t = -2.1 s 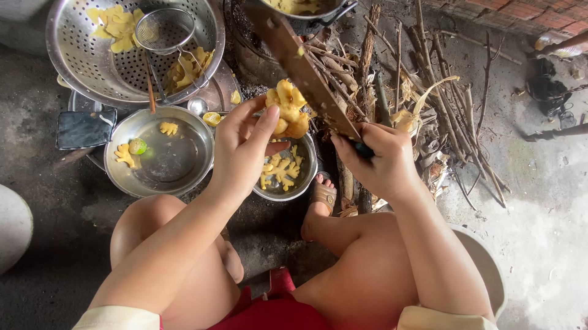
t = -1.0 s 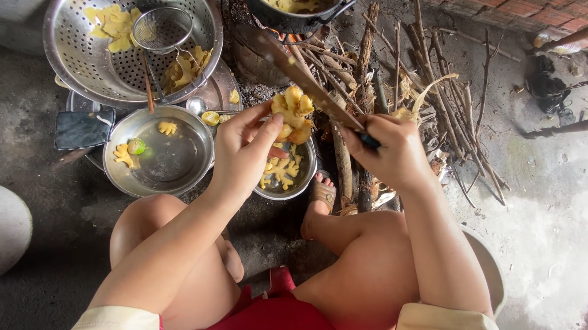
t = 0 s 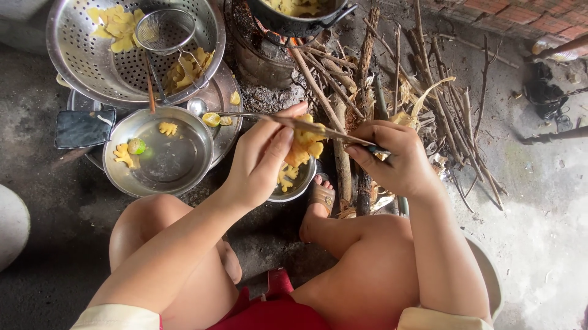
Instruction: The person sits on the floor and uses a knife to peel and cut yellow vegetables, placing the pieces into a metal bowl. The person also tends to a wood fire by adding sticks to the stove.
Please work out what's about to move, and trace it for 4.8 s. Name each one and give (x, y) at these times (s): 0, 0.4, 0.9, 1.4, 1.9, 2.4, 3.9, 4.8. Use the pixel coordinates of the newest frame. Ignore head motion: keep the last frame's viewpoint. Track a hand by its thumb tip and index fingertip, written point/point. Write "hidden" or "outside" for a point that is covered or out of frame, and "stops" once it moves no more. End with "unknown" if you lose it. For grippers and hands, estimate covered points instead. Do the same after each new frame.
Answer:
large rusty cleaver knife: (303, 126) (310, 158) (293, 168) (284, 144) (325, 136) (331, 125) (290, 113) (301, 120)
knobby yellow ginger root: (304, 143) (308, 142) (297, 146) (289, 135) (287, 140) (292, 144) (289, 129) (291, 141)
left hand: (286, 128)/(305, 103) (292, 141)/(306, 109) (268, 133)/(293, 114) (257, 120)/(288, 117) (262, 121)/(286, 112) (260, 129)/(285, 114) (262, 119)/(274, 107) (261, 120)/(285, 120)
right hand: (351, 149)/(352, 145) (346, 158)/(345, 150) (338, 163)/(334, 150) (328, 153)/(324, 140) (329, 154)/(332, 151) (338, 161)/(342, 160) (329, 154)/(346, 163) (334, 152)/(338, 151)

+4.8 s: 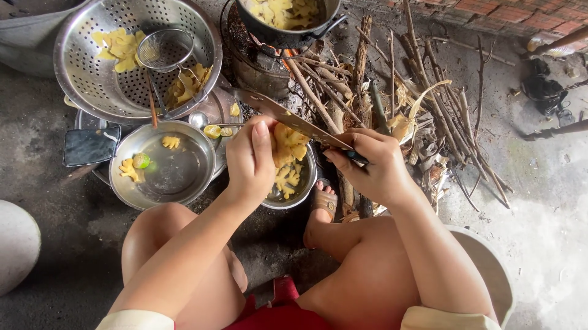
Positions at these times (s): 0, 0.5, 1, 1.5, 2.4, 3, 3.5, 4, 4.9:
large rusty cleaver knife: (299, 124) (322, 94) (293, 107) (347, 65) (327, 77) (361, 69) (316, 123) (300, 151) (299, 141)
knobby yellow ginger root: (289, 144) (293, 142) (288, 144) (293, 148) (301, 151) (308, 134) (299, 146) (298, 150) (292, 143)
left hand: (260, 125)/(283, 125) (267, 116)/(296, 125) (271, 106)/(296, 144) (288, 116)/(311, 143) (288, 118)/(312, 153) (290, 123)/(306, 142) (270, 118)/(279, 177) (267, 118)/(288, 162) (258, 109)/(280, 149)
right hand: (331, 153)/(335, 152) (342, 139)/(346, 146) (330, 157)/(339, 157) (347, 115)/(366, 131) (322, 146)/(328, 133) (335, 122)/(340, 120) (345, 146)/(356, 155) (339, 159)/(339, 157) (332, 151)/(334, 148)

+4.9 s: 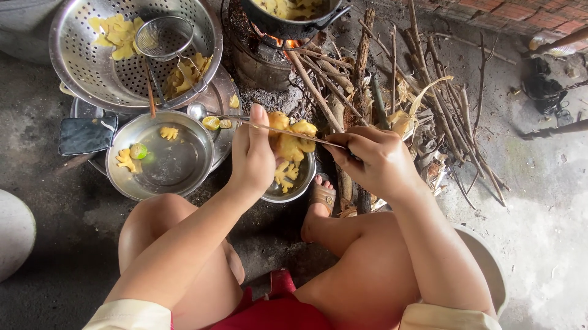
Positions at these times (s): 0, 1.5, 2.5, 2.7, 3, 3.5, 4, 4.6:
large rusty cleaver knife: (299, 136) (309, 86) (293, 95) (305, 89) (310, 78) (298, 91) (294, 117) (294, 122)
knobby yellow ginger root: (291, 138) (280, 116) (282, 119) (284, 119) (279, 116) (285, 125) (280, 125) (279, 124)
left hand: (257, 101)/(279, 144) (247, 105)/(269, 123) (269, 113)/(269, 119) (260, 105)/(269, 123) (251, 104)/(266, 119) (256, 100)/(267, 132) (241, 98)/(268, 138) (236, 99)/(267, 136)
right hand: (332, 146)/(334, 143) (337, 141)/(344, 165) (324, 139)/(340, 157) (339, 126)/(350, 144) (332, 134)/(340, 159) (337, 129)/(348, 149) (339, 143)/(359, 155) (336, 142)/(349, 151)

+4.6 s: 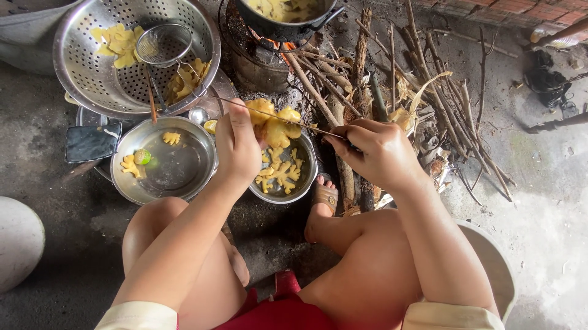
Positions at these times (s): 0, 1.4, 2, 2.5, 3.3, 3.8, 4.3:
large rusty cleaver knife: (289, 122) (269, 184) (271, 196) (266, 166) (296, 157) (286, 143) (292, 134)
knobby yellow ginger root: (275, 124) (276, 146) (278, 152) (273, 136) (272, 132) stops
left hand: (231, 101)/(263, 136) (256, 135)/(257, 137) (232, 126)/(278, 154) (235, 121)/(267, 128) (232, 106)/(268, 130) (236, 109)/(275, 135) (224, 108)/(269, 141)
right hand: (332, 139)/(345, 148) (322, 166)/(318, 147) (325, 176)/(315, 153) (315, 162)/(308, 138) (323, 159)/(317, 144) (316, 150)/(312, 142) (310, 145)/(310, 140)

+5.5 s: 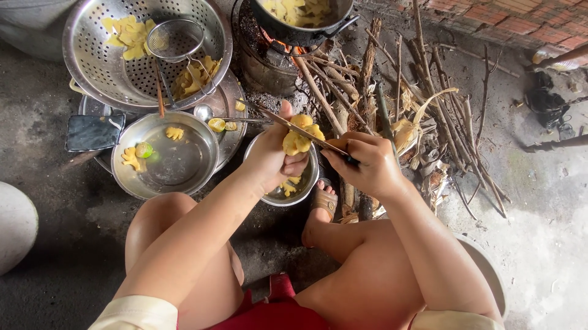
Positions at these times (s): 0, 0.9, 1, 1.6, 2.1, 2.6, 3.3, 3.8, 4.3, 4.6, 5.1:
large rusty cleaver knife: (308, 135) (333, 81) (337, 76) (364, 59) (328, 76) (312, 97) (318, 116) (323, 112) (322, 111) (322, 106) (312, 108)
knobby yellow ginger root: (301, 135) (307, 150) (307, 150) (321, 135) (301, 126) (302, 125) (262, 89) (264, 89) (265, 91) (264, 91) (264, 87)
left hand: (282, 98)/(296, 148) (300, 127)/(308, 163) (302, 128)/(308, 162) (321, 139)/(319, 137) (300, 128)/(303, 129) (296, 124)/(304, 120) (265, 97)/(267, 88) (261, 94)/(267, 85) (265, 94)/(270, 91) (266, 97)/(264, 89) (271, 98)/(263, 84)
right hand: (327, 153)/(341, 163) (317, 151)/(327, 135) (317, 149)/(329, 132) (329, 123)/(346, 112) (342, 122)/(346, 141) (345, 133)/(354, 150) (354, 144)/(371, 165) (358, 137)/(373, 157) (356, 136)/(372, 158) (355, 135)/(373, 159) (346, 145)/(361, 169)

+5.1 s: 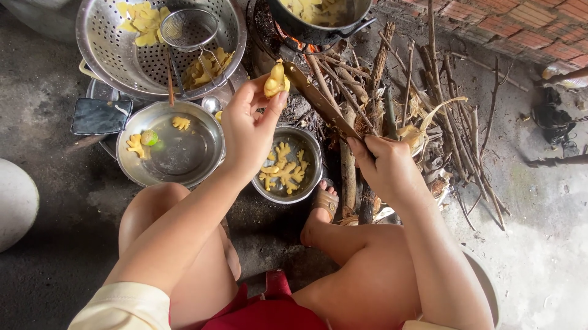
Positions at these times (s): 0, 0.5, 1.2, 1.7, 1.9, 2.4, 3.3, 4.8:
large rusty cleaver knife: (322, 105) (328, 108) (330, 81) (320, 85) (316, 80) (311, 80) (315, 81) (383, 65)
knobby yellow ginger root: (277, 81) (280, 80) (289, 143) (287, 147) (288, 149) (289, 148) (281, 132) (330, 85)
left hand: (283, 92)/(276, 78) (283, 90)/(278, 72) (293, 126)/(287, 140) (286, 149)/(282, 142) (290, 154)/(284, 144) (291, 149)/(286, 143) (287, 135)/(283, 128) (323, 80)/(327, 71)
right hand: (355, 144)/(368, 169) (356, 142)/(362, 173) (345, 121)/(345, 146) (345, 118)/(346, 141) (344, 119)/(349, 142) (342, 125)/(348, 146) (346, 132)/(361, 152) (378, 112)/(374, 127)

